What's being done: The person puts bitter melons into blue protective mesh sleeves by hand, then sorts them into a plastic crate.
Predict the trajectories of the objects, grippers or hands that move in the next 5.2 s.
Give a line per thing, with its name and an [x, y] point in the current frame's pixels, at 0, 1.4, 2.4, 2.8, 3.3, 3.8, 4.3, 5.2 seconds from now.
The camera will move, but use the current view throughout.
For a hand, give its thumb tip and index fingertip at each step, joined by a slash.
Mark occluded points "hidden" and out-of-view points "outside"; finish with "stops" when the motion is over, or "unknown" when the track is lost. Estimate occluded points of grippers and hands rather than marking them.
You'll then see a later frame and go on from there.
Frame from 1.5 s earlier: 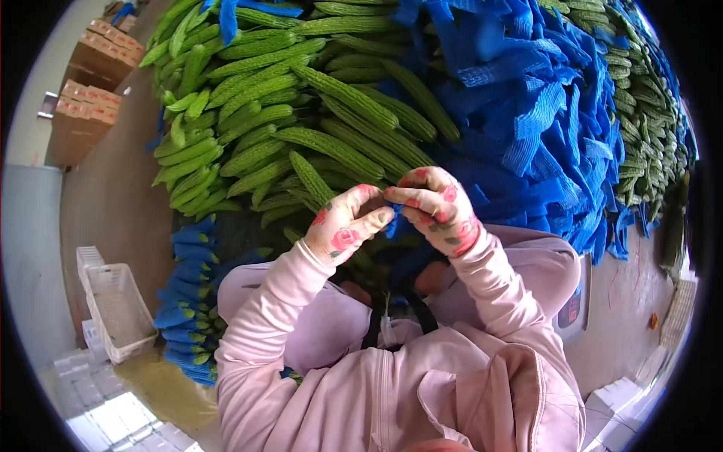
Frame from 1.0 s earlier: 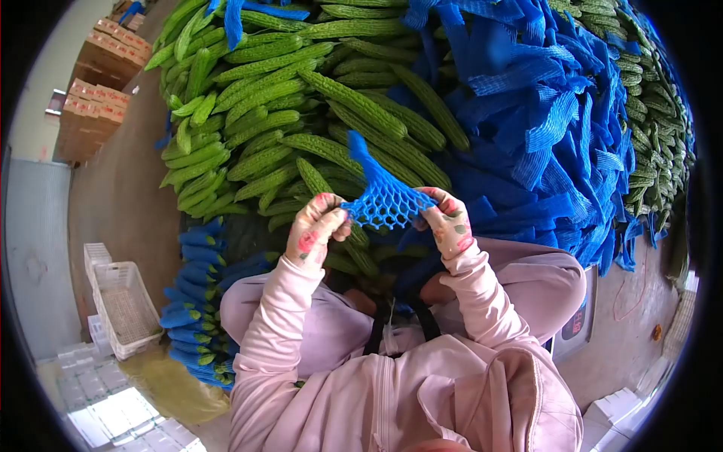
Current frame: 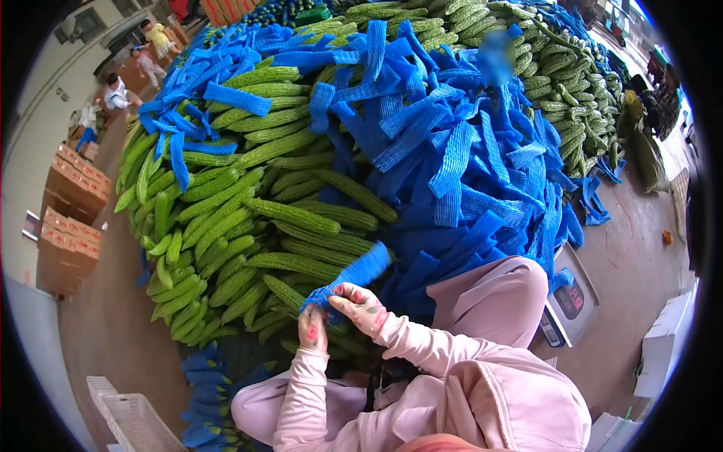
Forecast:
blue mesh sleeve: [345, 279] [302, 335] [314, 362] [305, 368] [307, 310] [274, 321] [228, 428] hidden
green bitter melon: [293, 215] [290, 212] [282, 269] [286, 294] [310, 310] [289, 325] [235, 426] hidden
left hand: [317, 304]/[324, 296] [275, 278]/[288, 284] [314, 351]/[299, 338] [329, 346]/[316, 331] [301, 359]/[302, 342] [268, 382]/[263, 361] [224, 430]/[230, 428] [194, 380]/[185, 366]
right hand: [330, 303]/[327, 300] [328, 233]/[333, 215] [309, 318]/[303, 292] [293, 319]/[295, 317] [304, 248]/[307, 246] [281, 323]/[274, 318] [282, 316]/[278, 287] [380, 314]/[367, 300]

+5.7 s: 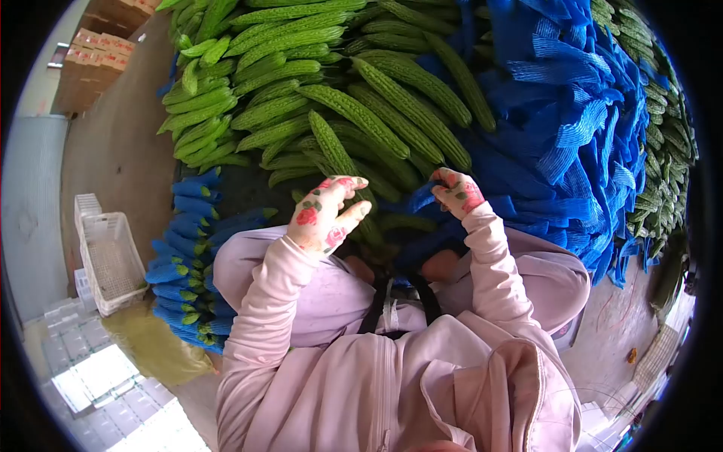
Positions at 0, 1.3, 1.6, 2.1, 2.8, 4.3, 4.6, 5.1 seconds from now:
blue mesh sleeve: [423, 199] [422, 201] [393, 192] [379, 195] [441, 173] [346, 201] [349, 202] [334, 218]
green bitter melon: [464, 79] [464, 79] [464, 79] [464, 79] [464, 79] [456, 66] [461, 71] [462, 95]
left hand: [363, 207]/[363, 185] [423, 223]/[427, 212] [418, 211]/[419, 205] [414, 216]/[414, 213] [401, 220]/[402, 215] [392, 137]/[364, 111] [373, 128]/[360, 127] [406, 197]/[407, 176]
right hand: [435, 190]/[431, 181] [437, 212]/[437, 181] [424, 222]/[420, 186] [416, 228]/[411, 189] [423, 201]/[430, 191] [471, 105]/[483, 94] [476, 109]/[490, 99] [521, 153]/[518, 117]

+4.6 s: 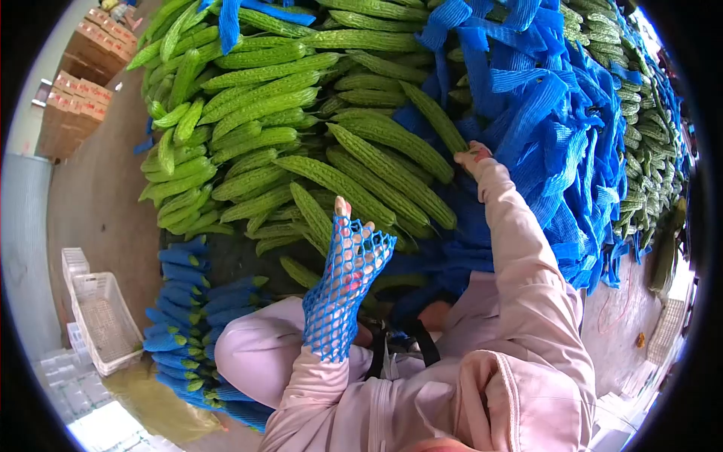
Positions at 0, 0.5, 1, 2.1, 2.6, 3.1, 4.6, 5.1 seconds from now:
blue mesh sleeve: [343, 287] [333, 311] [343, 333] [370, 271] [385, 261] [181, 374] hidden hidden
green bitter melon: [437, 118] [446, 169] [434, 273] [373, 287] [387, 295] [186, 395] hidden hidden
left hand: [360, 214]/[346, 206] [400, 285]/[399, 263] [400, 329]/[408, 305] [346, 328]/[345, 303] [348, 348]/[352, 330] [186, 385]/[190, 364] [364, 310]/[361, 285] [366, 300]/[368, 289]
right hand: [456, 158]/[469, 144] [508, 220]/[504, 185] [498, 231]/[473, 205] [390, 198]/[395, 191] [397, 276]/[380, 248] outside/[249, 413] [422, 273]/[422, 267] [386, 296]/[383, 282]

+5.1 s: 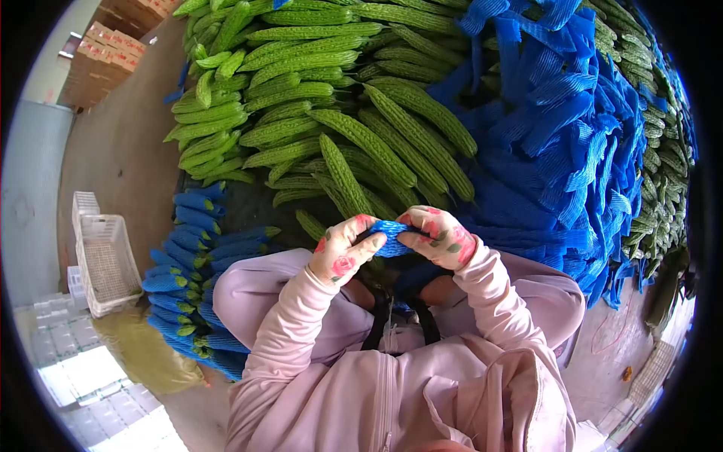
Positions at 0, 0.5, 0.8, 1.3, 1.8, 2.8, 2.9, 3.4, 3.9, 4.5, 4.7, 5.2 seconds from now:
blue mesh sleeve: [389, 237] [371, 212] [399, 201] [410, 210] [397, 225] [349, 224] [356, 222] [344, 221] [326, 239] [342, 256] [347, 259] [382, 205]
green bitter melon: [432, 111] [432, 111] [432, 111] [432, 111] [432, 111] [421, 103] [417, 101] [436, 100] [453, 188] [368, 165] [370, 187] [379, 203]
left hand: [383, 236]/[385, 228] [384, 225]/[387, 222] [394, 238]/[399, 230] [373, 225]/[380, 214] [371, 228]/[385, 229] [355, 173]/[361, 157] [379, 165]/[362, 181] [385, 182]/[382, 185] [364, 186]/[374, 181] [370, 247]/[365, 218] [376, 250]/[367, 219] [357, 269]/[357, 237]
right hand: [402, 238]/[401, 223] [399, 227]/[391, 205] [413, 220]/[414, 210] [389, 254]/[391, 245] [371, 281]/[370, 276] [448, 130]/[456, 115] [447, 130]/[457, 109] [483, 133]/[490, 107] [518, 208]/[505, 166] [376, 237]/[373, 215] [382, 233]/[375, 227] [423, 149]/[425, 144]

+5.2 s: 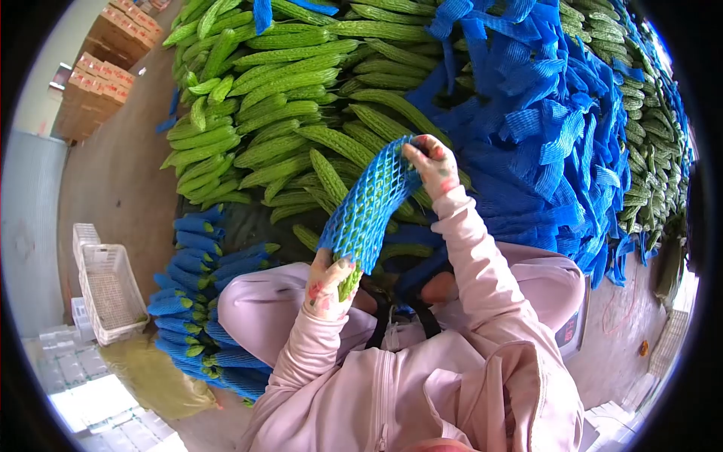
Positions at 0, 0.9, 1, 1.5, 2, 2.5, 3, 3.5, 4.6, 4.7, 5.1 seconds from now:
blue mesh sleeve: [369, 203] [158, 318] [174, 338] [239, 355] hidden hidden hidden hidden hidden hidden hidden
green bitter melon: [369, 206] [149, 328] [168, 342] [232, 358] hidden hidden hidden hidden hidden hidden hidden
blue mesh sleeve: hidden hidden hidden hidden hidden hidden [396, 230] [365, 210] [380, 217] [379, 215] [357, 226]
left hand: [352, 263]/[350, 236] [150, 329]/[159, 302] [169, 345]/[175, 330] [245, 345]/[234, 361] [190, 315]/[173, 313] [367, 231]/[373, 208] [387, 224]/[389, 217] [376, 217]/[376, 220] [385, 227]/[390, 218] [385, 229]/[390, 220] [381, 222]/[382, 210]
right hand: [402, 149]/[404, 144] [393, 205]/[385, 176] [398, 208]/[387, 186] [405, 233]/[400, 225] [426, 250]/[424, 238] [473, 240]/[472, 234] [409, 222]/[404, 215] [378, 238]/[371, 205] [395, 234]/[394, 226] [398, 238]/[394, 229] [375, 279]/[362, 275]

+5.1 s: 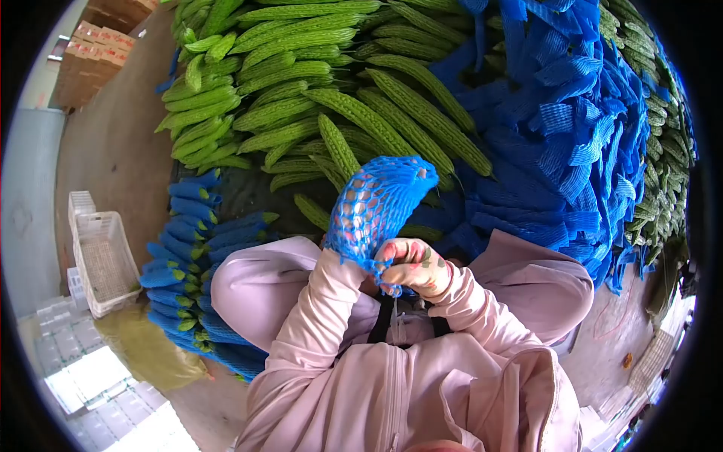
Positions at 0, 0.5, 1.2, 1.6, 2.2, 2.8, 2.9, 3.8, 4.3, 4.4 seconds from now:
blue mesh sleeve: [373, 212] [353, 222] [315, 219] [321, 249] [349, 256] [392, 197] [405, 187] [470, 225] [433, 242] [431, 244]
green bitter melon: [433, 121] [433, 121] [427, 127] [433, 169] [386, 157] [390, 194] [396, 193] [439, 215] [410, 229] [411, 233]
left hand: [400, 209]/[403, 195] [390, 174]/[399, 152] [359, 191]/[341, 154] [373, 238]/[369, 192] [378, 248]/[369, 218] [357, 261]/[358, 234] [358, 264]/[362, 232] [417, 245]/[409, 200] [407, 181]/[394, 144] [398, 182]/[393, 155]
right hand: [392, 278]/[375, 270] [392, 272]/[377, 264] [504, 154]/[504, 125] [507, 146]/[502, 116] [379, 221]/[392, 187] [417, 137]/[422, 138] [430, 128]/[433, 131] [465, 229]/[463, 176] [434, 244]/[408, 199] [434, 241]/[405, 206]

